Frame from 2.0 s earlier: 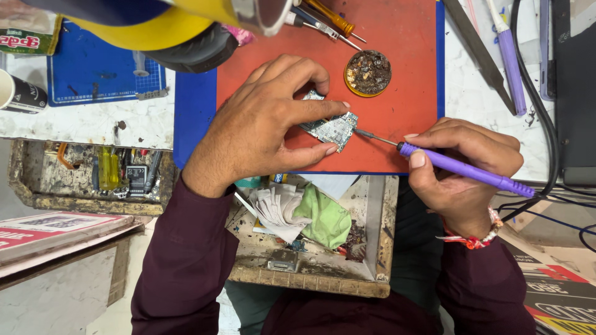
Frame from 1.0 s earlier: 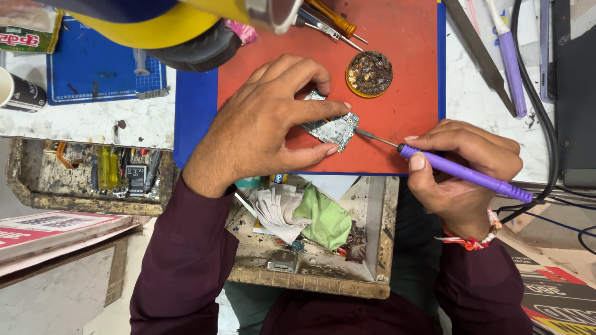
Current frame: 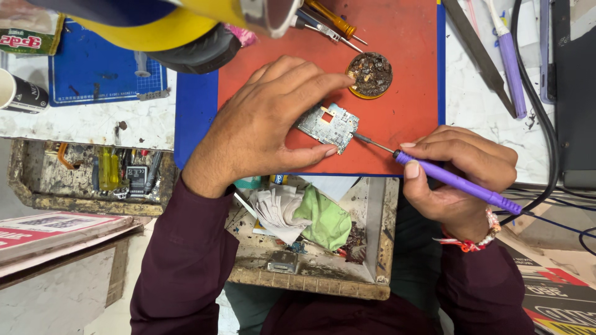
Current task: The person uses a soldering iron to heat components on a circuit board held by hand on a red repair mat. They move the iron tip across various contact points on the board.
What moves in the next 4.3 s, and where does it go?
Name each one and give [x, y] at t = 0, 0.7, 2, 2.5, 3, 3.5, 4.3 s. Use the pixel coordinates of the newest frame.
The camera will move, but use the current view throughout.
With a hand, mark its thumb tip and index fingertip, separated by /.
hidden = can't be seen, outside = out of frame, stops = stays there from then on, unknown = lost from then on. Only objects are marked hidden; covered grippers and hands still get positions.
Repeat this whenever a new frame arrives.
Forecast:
small green circuit board: [326, 124] [326, 124] [331, 118] [331, 117] [331, 115] stops
left hand: [328, 151]/[345, 85] [324, 149]/[341, 90] [335, 152]/[330, 94] [335, 151]/[331, 94] [330, 148]/[340, 87] [323, 147]/[357, 68] [325, 148]/[361, 65]
right hand: [410, 151]/[414, 143] [413, 149]/[416, 142] [406, 153]/[415, 149] [409, 155]/[414, 147] [410, 156]/[414, 147] [406, 159]/[414, 153] [406, 162]/[416, 158]

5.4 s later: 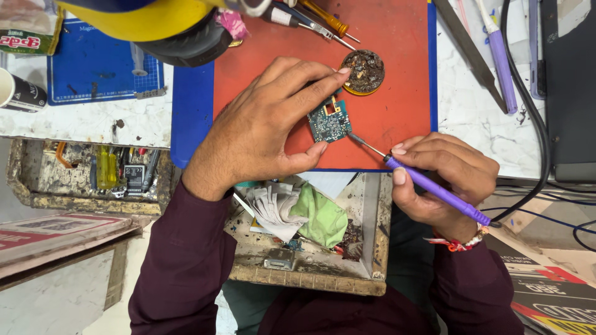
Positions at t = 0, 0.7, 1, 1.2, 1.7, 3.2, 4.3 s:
purple soldering iron: [420, 180] [420, 176] [408, 153] [410, 158] [426, 175] [423, 184] [425, 183]
small green circuit board: [327, 116] [322, 121] [305, 117] [311, 120] [328, 123] [330, 122] [333, 122]
left hand: [320, 148]/[348, 75] [316, 157]/[335, 97] [295, 153]/[318, 93] [303, 156]/[329, 94] [318, 160]/[344, 66] [324, 158]/[343, 102] [329, 156]/[343, 106]
right hand: [395, 162]/[404, 156] [397, 157]/[403, 149] [388, 146]/[395, 140] [391, 150]/[396, 143] [401, 158]/[406, 153] [400, 164]/[411, 160] [405, 163]/[410, 157]

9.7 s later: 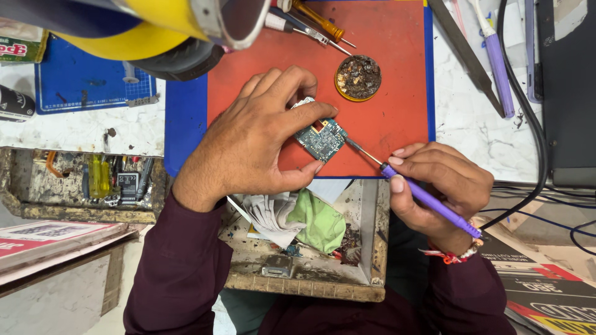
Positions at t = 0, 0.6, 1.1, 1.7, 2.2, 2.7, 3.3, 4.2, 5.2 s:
purple soldering iron: [413, 190] [416, 191] [416, 191] [417, 191] [416, 193] [423, 189] [431, 180] [411, 194] [420, 192]
right hand: [392, 171]/[399, 166] [394, 172]/[401, 166] [394, 174]/[402, 168] [396, 171]/[403, 167] [395, 173]/[403, 169] [408, 173]/[410, 163] [416, 163]/[415, 150] [389, 180]/[393, 171] [403, 181]/[405, 168]

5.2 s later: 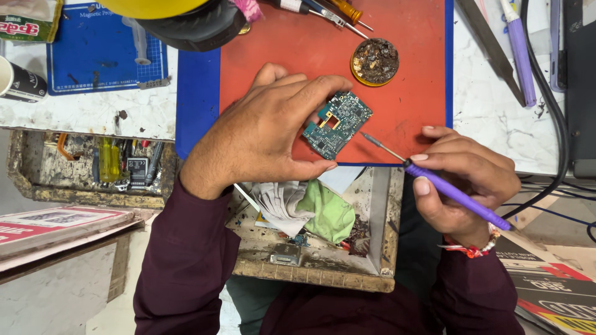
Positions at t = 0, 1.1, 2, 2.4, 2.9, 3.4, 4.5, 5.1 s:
purple soldering iron: [436, 181] [448, 179] [442, 184] [473, 170] [494, 106] [470, 60] [509, 55] [513, 124]
small green circuit board: [336, 125] [334, 121] [334, 115] [331, 111] [330, 112] [334, 115] [342, 109] [342, 106]
left hand: [329, 168]/[347, 83] [303, 157]/[361, 92] [291, 117]/[360, 70] [341, 145]/[318, 61] [334, 147]/[326, 77] [327, 148]/[341, 87] [329, 146]/[347, 85] [327, 144]/[347, 70]
right hand: [418, 170]/[420, 157] [429, 169]/[434, 155] [426, 178]/[425, 162] [468, 166]/[468, 145] [511, 106]/[479, 114] [464, 52]/[451, 78] [509, 51]/[490, 57] [495, 120]/[487, 108]

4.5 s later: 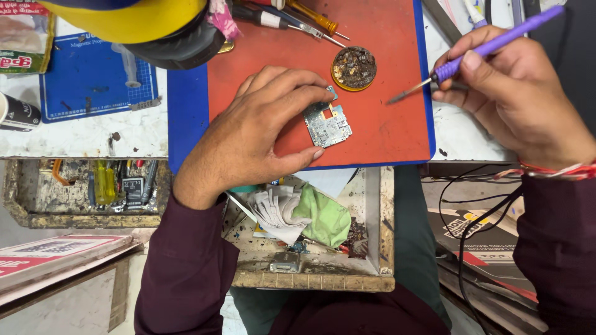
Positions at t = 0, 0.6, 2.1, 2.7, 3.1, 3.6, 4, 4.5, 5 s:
purple soldering iron: [475, 57] [486, 120] outside [379, 23] [380, 30] [374, 42] [379, 31] [381, 33] [363, 83]
small green circuit board: [325, 119] [324, 116] [322, 117] [313, 115] [318, 117] [314, 113] [313, 114] [301, 117] [286, 125]
left hand: [316, 155]/[327, 97] [314, 153]/[325, 83] [316, 154]/[318, 90] [310, 150]/[308, 92] [318, 159]/[305, 85] [311, 151]/[293, 90] [316, 153]/[292, 87] [299, 155]/[281, 90] [272, 127]/[277, 79]
right hand: [474, 54]/[458, 60] [470, 118]/[461, 107] outside [359, 26]/[359, 56] [363, 18]/[362, 47] [347, 35]/[354, 63] [358, 22]/[358, 54] [355, 27]/[348, 59] [342, 115]/[336, 114]

